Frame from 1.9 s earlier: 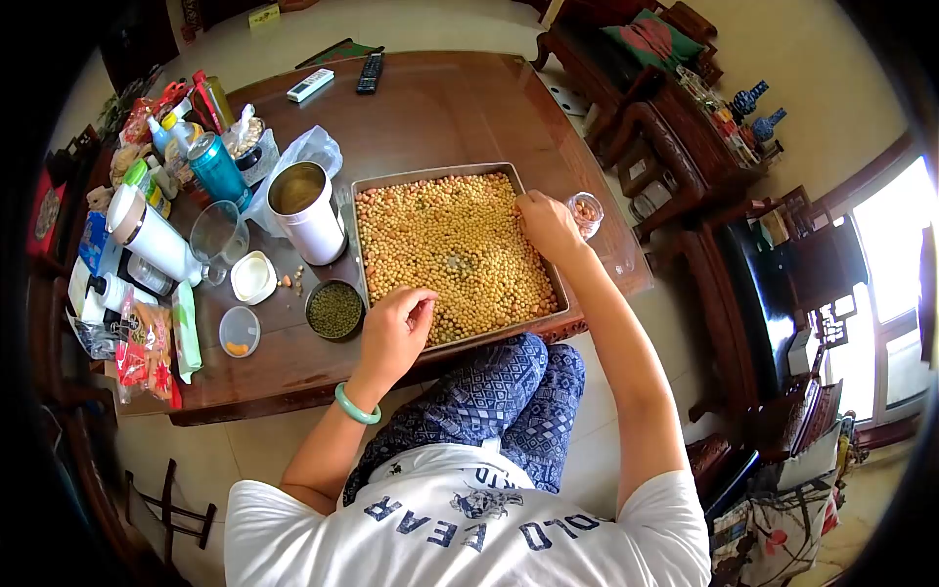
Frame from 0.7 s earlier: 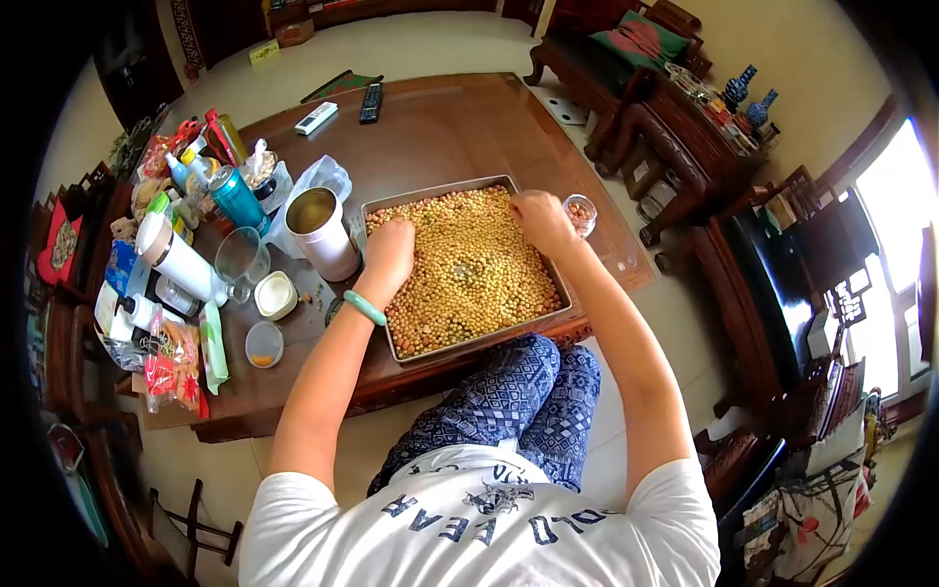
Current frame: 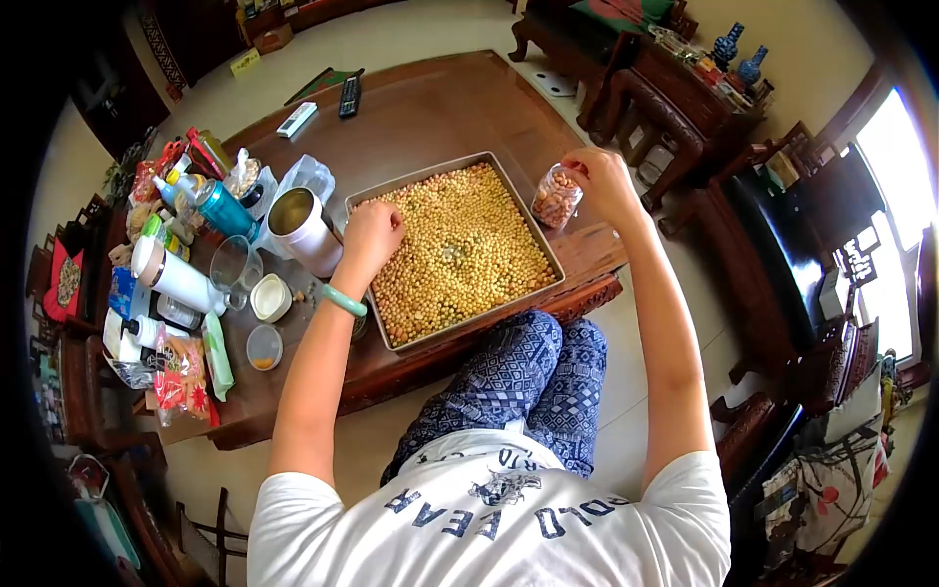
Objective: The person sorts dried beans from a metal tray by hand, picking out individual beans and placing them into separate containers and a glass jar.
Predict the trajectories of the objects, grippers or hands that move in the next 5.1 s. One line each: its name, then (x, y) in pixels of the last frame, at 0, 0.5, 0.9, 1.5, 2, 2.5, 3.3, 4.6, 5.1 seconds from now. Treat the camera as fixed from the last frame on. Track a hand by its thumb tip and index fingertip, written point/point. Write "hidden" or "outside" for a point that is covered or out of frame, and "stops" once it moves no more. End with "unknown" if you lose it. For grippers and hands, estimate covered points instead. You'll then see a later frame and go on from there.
left hand: (398, 224)/(396, 224) (570, 165)/(566, 154) (559, 175)/(563, 162) (511, 272)/(514, 260) (525, 289)/(543, 276) (525, 290)/(542, 286) (523, 260)/(524, 258) (507, 106)/(569, 121) (407, 267)/(432, 267)
right hand: (567, 170)/(567, 162) (551, 261)/(549, 262) (547, 264)/(548, 266) (553, 252)/(545, 238) (573, 175)/(569, 161) (566, 219)/(561, 196) (554, 263)/(550, 245) (534, 283)/(533, 271) (546, 212)/(589, 165)

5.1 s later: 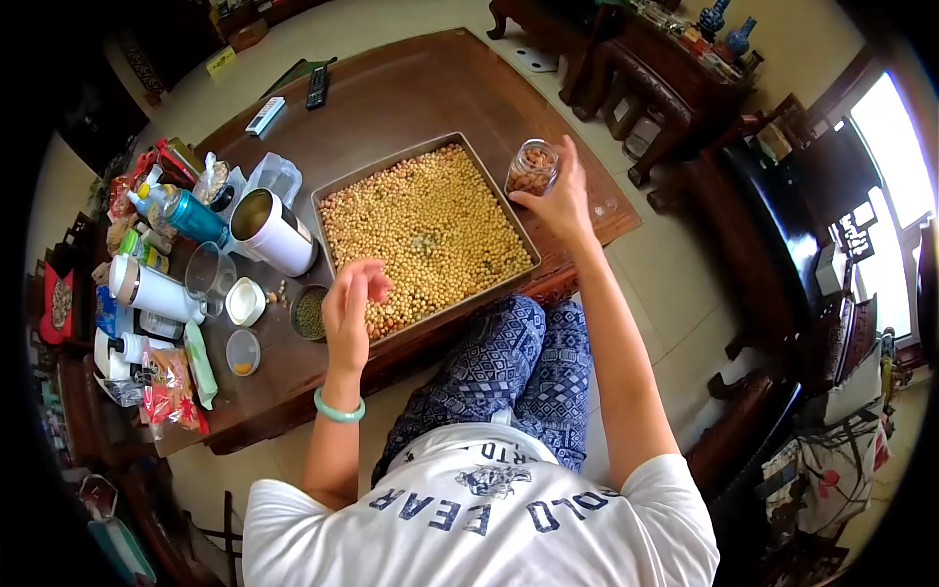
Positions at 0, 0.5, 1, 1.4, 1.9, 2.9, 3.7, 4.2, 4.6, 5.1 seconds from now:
handful of soybeans: hidden hidden hidden hidden hidden (429, 229) (410, 262) (413, 261) stops
left hand: (366, 264)/(394, 261) (360, 299)/(370, 287) (353, 298)/(362, 289) (338, 310)/(329, 299) (350, 312)/(344, 303) (357, 310)/(355, 301) (396, 277)/(391, 251) (406, 277)/(397, 249) (416, 284)/(405, 260) (414, 275)/(410, 259)
right hand: (520, 192)/(564, 139) (512, 184)/(545, 156) (512, 186)/(556, 150) (466, 227)/(469, 211) (415, 268)/(415, 241) (414, 211)/(419, 226) (427, 228)/(384, 221) stops

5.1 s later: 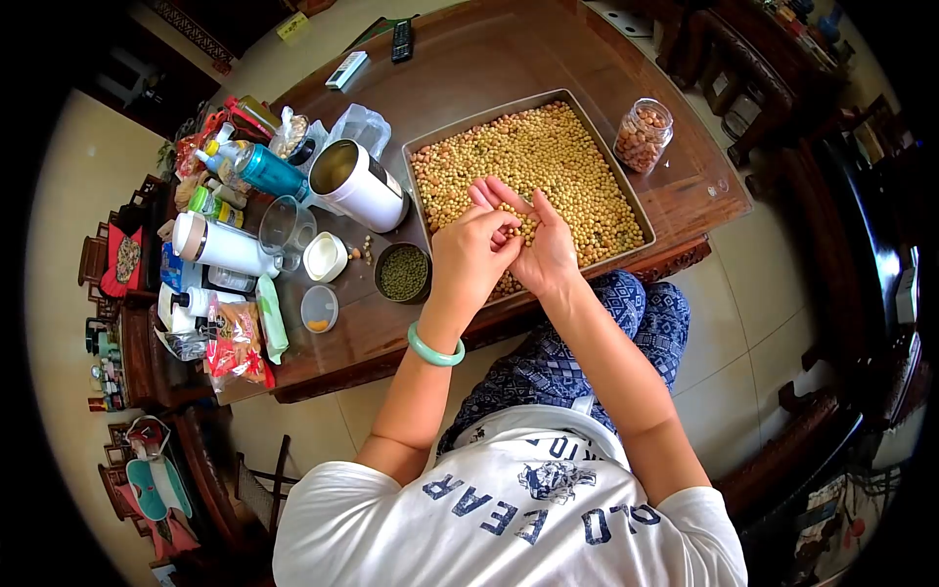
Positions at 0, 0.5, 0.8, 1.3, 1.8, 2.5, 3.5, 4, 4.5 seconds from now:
left hand: (517, 241)/(515, 224) (505, 231)/(507, 218) (492, 223)/(495, 212) (313, 157)/(317, 149) (302, 154)/(314, 144) (500, 228)/(514, 207) (504, 217)/(510, 207) (458, 176)/(493, 168) (296, 155)/(330, 107)
right hand: (539, 190)/(488, 179) (537, 191)/(488, 180) (538, 191)/(490, 181) (537, 191)/(490, 181) (536, 191)/(488, 183) (535, 191)/(510, 197) (531, 193)/(484, 188) (533, 190)/(517, 200) (530, 193)/(482, 186)

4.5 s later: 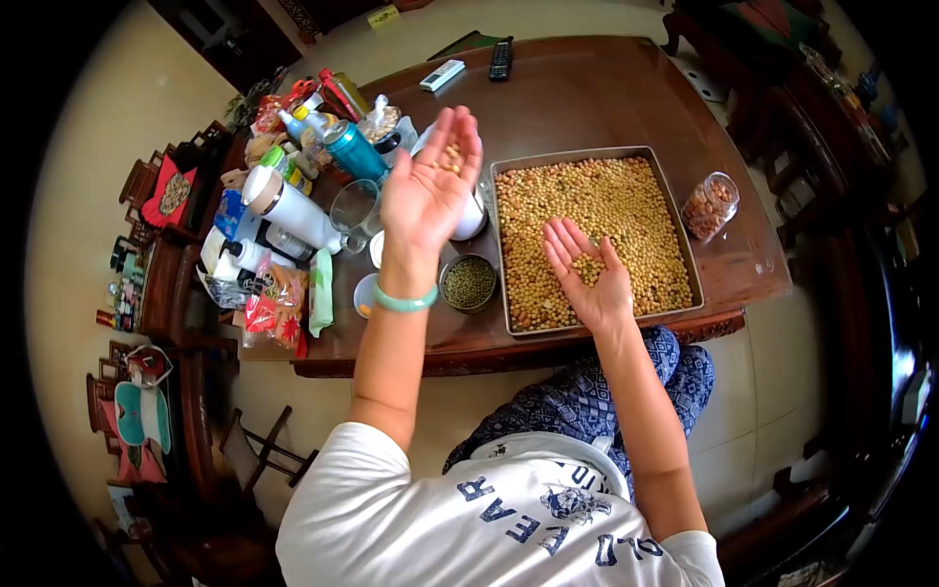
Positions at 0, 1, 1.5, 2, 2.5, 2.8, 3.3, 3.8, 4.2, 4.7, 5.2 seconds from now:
left hand: (400, 145)/(449, 110) (570, 261)/(582, 241) (573, 270)/(586, 254) (576, 268)/(586, 257) (585, 251)/(590, 250) (554, 214)/(587, 219) (438, 167)/(503, 159) (408, 139)/(421, 116) (584, 287)/(594, 260) (589, 284)/(595, 274) (594, 267)/(595, 260)
right hand: (604, 237)/(563, 221) (610, 238)/(565, 223) (601, 237)/(559, 221) (602, 237)/(561, 220) (606, 249)/(574, 235) (608, 239)/(584, 231) (606, 238)/(567, 221) stops

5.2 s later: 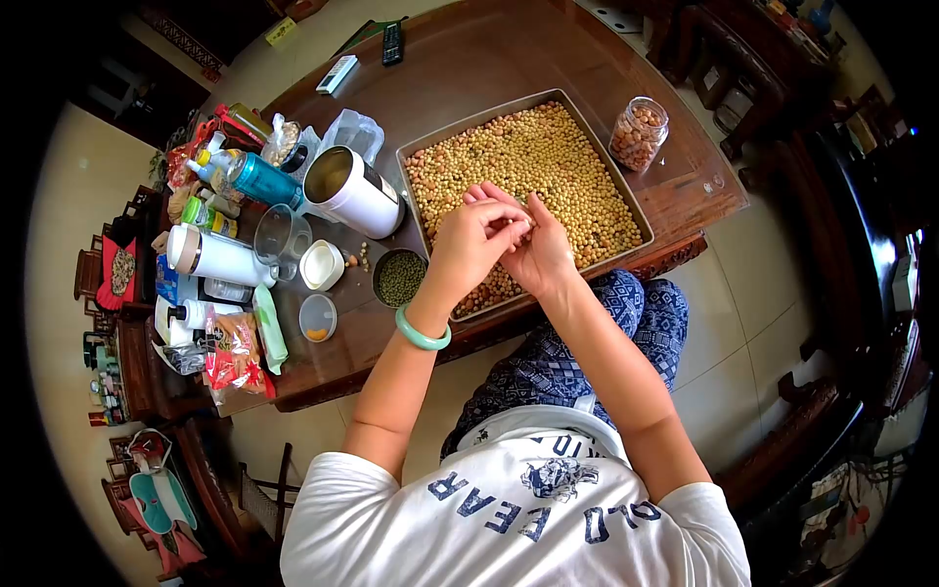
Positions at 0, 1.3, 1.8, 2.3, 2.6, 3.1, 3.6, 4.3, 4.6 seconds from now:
left hand: (521, 230)/(521, 222) (246, 159)/(295, 122) (506, 243)/(511, 215) (502, 237)/(505, 222) (510, 237)/(510, 223) (508, 233)/(512, 221) (460, 193)/(470, 187) (281, 173)/(296, 126) (235, 167)/(287, 113)

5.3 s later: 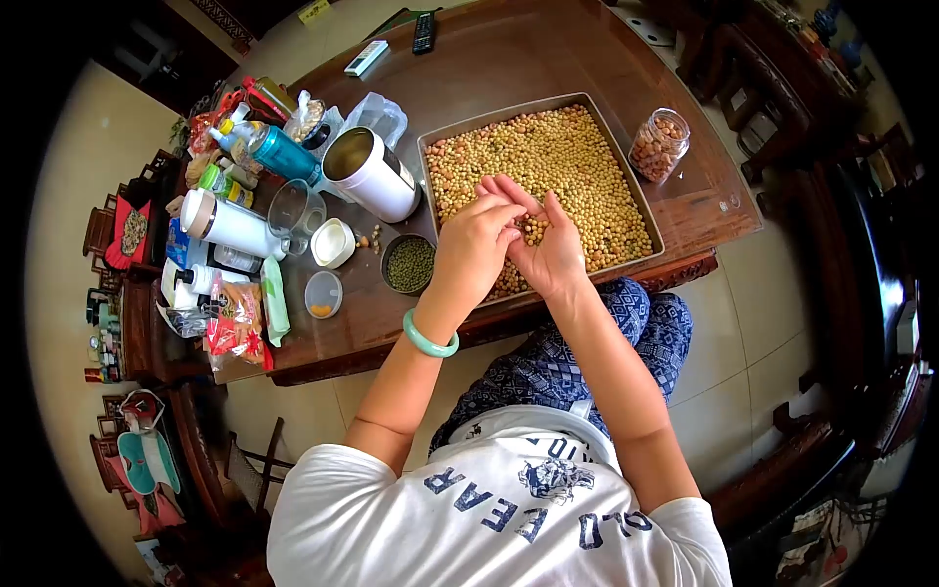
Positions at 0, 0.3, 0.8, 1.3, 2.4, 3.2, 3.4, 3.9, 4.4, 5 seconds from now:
left hand: (514, 233)/(522, 208) (517, 231)/(523, 212) (527, 229)/(529, 221) (508, 212)/(511, 201) (382, 250)/(387, 246) (390, 255)/(392, 236) (367, 227)/(361, 216) (465, 203)/(463, 186) (518, 227)/(523, 211) (522, 231)/(531, 218)

